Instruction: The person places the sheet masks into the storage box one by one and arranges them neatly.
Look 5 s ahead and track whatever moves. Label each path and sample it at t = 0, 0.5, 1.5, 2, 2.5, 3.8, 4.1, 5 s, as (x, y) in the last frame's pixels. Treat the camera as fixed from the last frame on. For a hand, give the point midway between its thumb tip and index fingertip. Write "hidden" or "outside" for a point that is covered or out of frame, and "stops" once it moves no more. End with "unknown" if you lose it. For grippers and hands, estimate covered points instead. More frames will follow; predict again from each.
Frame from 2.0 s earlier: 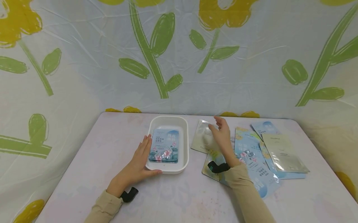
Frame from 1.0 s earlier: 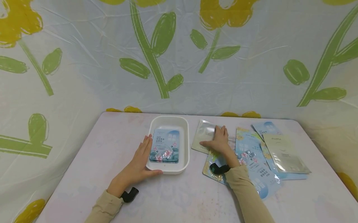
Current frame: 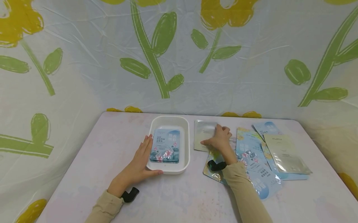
pale green-beige sheet mask packet: (206, 136) (204, 134) (203, 133) (205, 130) (207, 128) (193, 125) (187, 128) (168, 140)
right hand: (216, 133) (216, 133) (212, 133) (215, 130) (216, 129) (206, 124) (199, 127) (176, 139)

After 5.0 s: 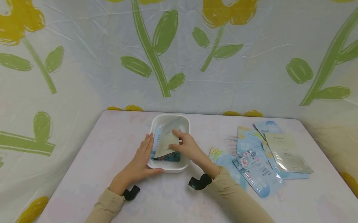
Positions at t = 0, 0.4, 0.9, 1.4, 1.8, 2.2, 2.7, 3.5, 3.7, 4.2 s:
right hand: (177, 138) (172, 143) (171, 145) (169, 146) (169, 152) (169, 153) (170, 153) (171, 144) (176, 141) (199, 133)

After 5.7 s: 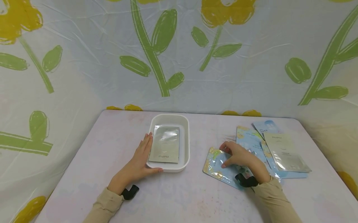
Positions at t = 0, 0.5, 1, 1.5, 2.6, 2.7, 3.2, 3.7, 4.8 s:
blue sheet mask packet with yellow flowers: (224, 168) (223, 166) (219, 154) (219, 146) (218, 140) (218, 140) (215, 136) (206, 130) (177, 131)
right hand: (226, 159) (226, 157) (226, 145) (231, 137) (228, 134) (228, 133) (223, 128) (215, 123) (187, 124)

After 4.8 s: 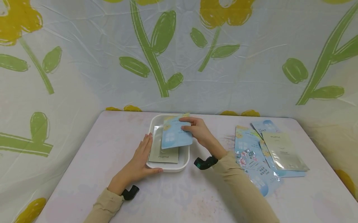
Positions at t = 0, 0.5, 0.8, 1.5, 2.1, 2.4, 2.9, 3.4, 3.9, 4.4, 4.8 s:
blue sheet mask packet with yellow flowers: (177, 131) (168, 139) (165, 141) stops
right hand: (186, 124) (177, 133) (175, 136) (175, 136) (172, 141) (169, 141) (167, 142) (167, 141) (172, 132) (193, 127) (220, 124)

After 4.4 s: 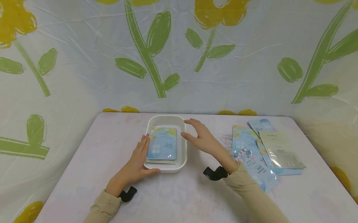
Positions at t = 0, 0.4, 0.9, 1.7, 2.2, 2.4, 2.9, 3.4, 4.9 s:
blue sheet mask packet with pink lotus: (255, 171) (255, 171) (255, 171) (255, 171) (255, 171) (253, 171) (252, 170) (250, 171) (233, 174)
right hand: (190, 127) (217, 124) (247, 130) (263, 154) (255, 162) (255, 162) (255, 162) (253, 161) (242, 162)

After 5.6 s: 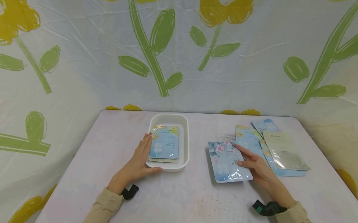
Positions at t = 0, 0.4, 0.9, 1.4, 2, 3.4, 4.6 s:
blue sheet mask packet with pink lotus: (229, 162) (225, 153) (213, 141) (197, 135) (178, 131) (164, 139) (165, 142)
right hand: (241, 153) (239, 146) (228, 135) (212, 128) (193, 123) (174, 136) (164, 145)

